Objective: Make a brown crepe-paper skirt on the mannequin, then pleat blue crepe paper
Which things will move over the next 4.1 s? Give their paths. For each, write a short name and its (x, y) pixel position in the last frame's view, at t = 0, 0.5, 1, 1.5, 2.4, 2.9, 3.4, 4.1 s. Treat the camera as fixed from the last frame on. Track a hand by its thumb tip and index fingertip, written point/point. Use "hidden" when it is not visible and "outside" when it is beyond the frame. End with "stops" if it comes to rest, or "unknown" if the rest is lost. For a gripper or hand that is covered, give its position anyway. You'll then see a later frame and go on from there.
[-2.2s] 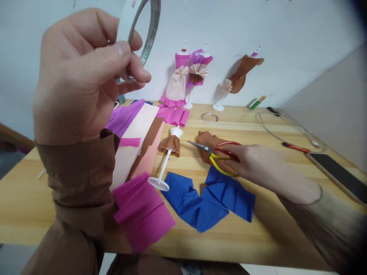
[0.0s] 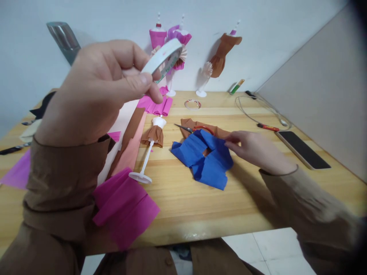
white tape roll: (163, 63) (160, 78) (160, 86) (159, 88) (162, 99) stops
blue crepe paper: (205, 157) (207, 168) (191, 150) (188, 163) (193, 170) (197, 166) (189, 160) (186, 158)
left hand: (154, 84)/(163, 81) (159, 97)/(160, 96) (158, 99)/(158, 101) (157, 100)/(155, 103) (161, 108)/(164, 106) (159, 85)/(163, 103) (161, 88)/(163, 106) (159, 88)/(163, 106)
right hand: (223, 140)/(220, 142) (180, 146)/(183, 150) (172, 119)/(174, 125) (166, 137)/(167, 139) (183, 162)/(172, 160) (184, 148)/(168, 148) (159, 133)/(160, 131) (157, 130)/(161, 130)

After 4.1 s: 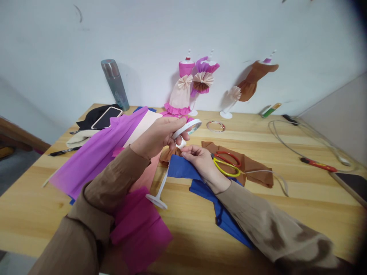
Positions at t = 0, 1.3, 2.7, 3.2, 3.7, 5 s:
white tape roll: (187, 128) (203, 146) (208, 146) (187, 135) (190, 145) (197, 144)
blue crepe paper: (208, 189) (232, 192) (233, 190) (229, 184) (227, 188) (226, 191)
left hand: (187, 119)/(189, 135) (201, 147)/(203, 153) (204, 152)/(201, 161) (183, 140)/(180, 146) (188, 148)/(183, 153) (192, 151)/(192, 157)
right hand: (178, 153)/(182, 152) (220, 149)/(225, 147) (220, 148)/(223, 146) (231, 137)/(210, 146) (203, 162)/(211, 163) (207, 157)/(208, 162)

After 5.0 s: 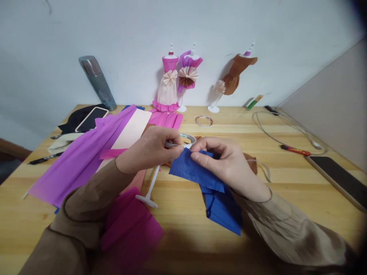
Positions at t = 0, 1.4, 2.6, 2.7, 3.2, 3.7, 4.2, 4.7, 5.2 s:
white tape roll: (182, 141) (186, 140) (185, 131) (186, 132) stops
left hand: (177, 148)/(178, 155) (187, 152)/(185, 156) (184, 147)/(184, 151) (186, 148)/(185, 150) (190, 151)/(186, 151) (189, 152)/(185, 155) (187, 148)/(186, 151) stops
right hand: (191, 153)/(193, 157) (193, 151)/(194, 155) (195, 154)/(192, 160) (195, 153)/(193, 159) (195, 153)/(195, 159) (193, 149)/(202, 153) (197, 149)/(198, 152) (198, 152)/(200, 157) (197, 152)/(195, 157)

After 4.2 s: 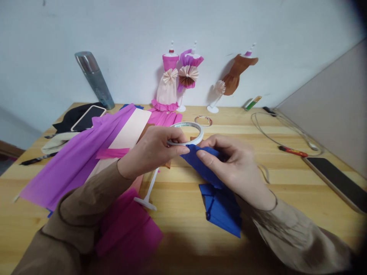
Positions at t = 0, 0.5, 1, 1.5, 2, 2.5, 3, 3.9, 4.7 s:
right hand: (198, 151)/(199, 153) (199, 154)/(201, 158) (198, 153)/(197, 159) (196, 153)/(198, 159) (195, 153)/(196, 159) (193, 154)/(191, 159) (193, 154)/(191, 158) (196, 153)/(196, 157) (196, 152)/(198, 158)

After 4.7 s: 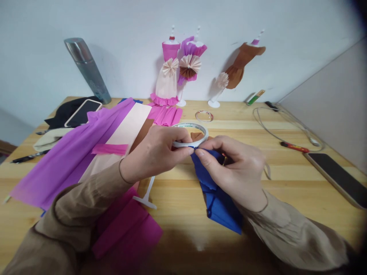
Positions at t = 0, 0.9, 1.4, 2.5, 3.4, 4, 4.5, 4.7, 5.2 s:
white tape roll: (190, 135) (190, 137) (190, 137) (187, 136) (190, 135) (188, 136) (186, 133) (185, 139) (180, 137)
left hand: (189, 148)/(185, 153) (189, 145)/(188, 154) (188, 147)/(191, 153) (189, 146)/(187, 150) (191, 149)/(186, 154) (187, 146)/(183, 154) (182, 146)/(182, 153) (182, 147)/(182, 154) (176, 143)/(177, 150)
right hand: (199, 149)/(201, 156) (198, 151)/(200, 157) (198, 148)/(201, 154) (199, 147)/(201, 151) (196, 149)/(202, 156) (196, 152)/(201, 160) (197, 153)/(198, 157) (196, 156)/(206, 158) (193, 159)/(200, 156)

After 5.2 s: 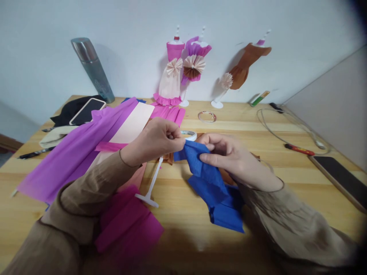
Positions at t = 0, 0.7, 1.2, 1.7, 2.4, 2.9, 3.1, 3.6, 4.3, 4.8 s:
white tape roll: (183, 136) (187, 138) (189, 138) (189, 139) (190, 139) (190, 140) (189, 138) stops
left hand: (179, 142)/(180, 149) (186, 146)/(185, 154) (190, 147)/(187, 156) (189, 151)/(190, 159) (190, 155)/(192, 159) (190, 150)/(189, 156) (189, 149)/(188, 155) (189, 147)/(185, 154) (188, 145)/(185, 153) (189, 146)/(187, 155)
right hand: (196, 158)/(203, 155) (197, 151)/(198, 155) (199, 149)/(204, 157) (199, 149)/(207, 158) (200, 148)/(208, 157) (198, 148)/(207, 159) (200, 149)/(206, 158) (199, 152)/(198, 158) (197, 152)/(195, 158) (199, 147)/(202, 152)

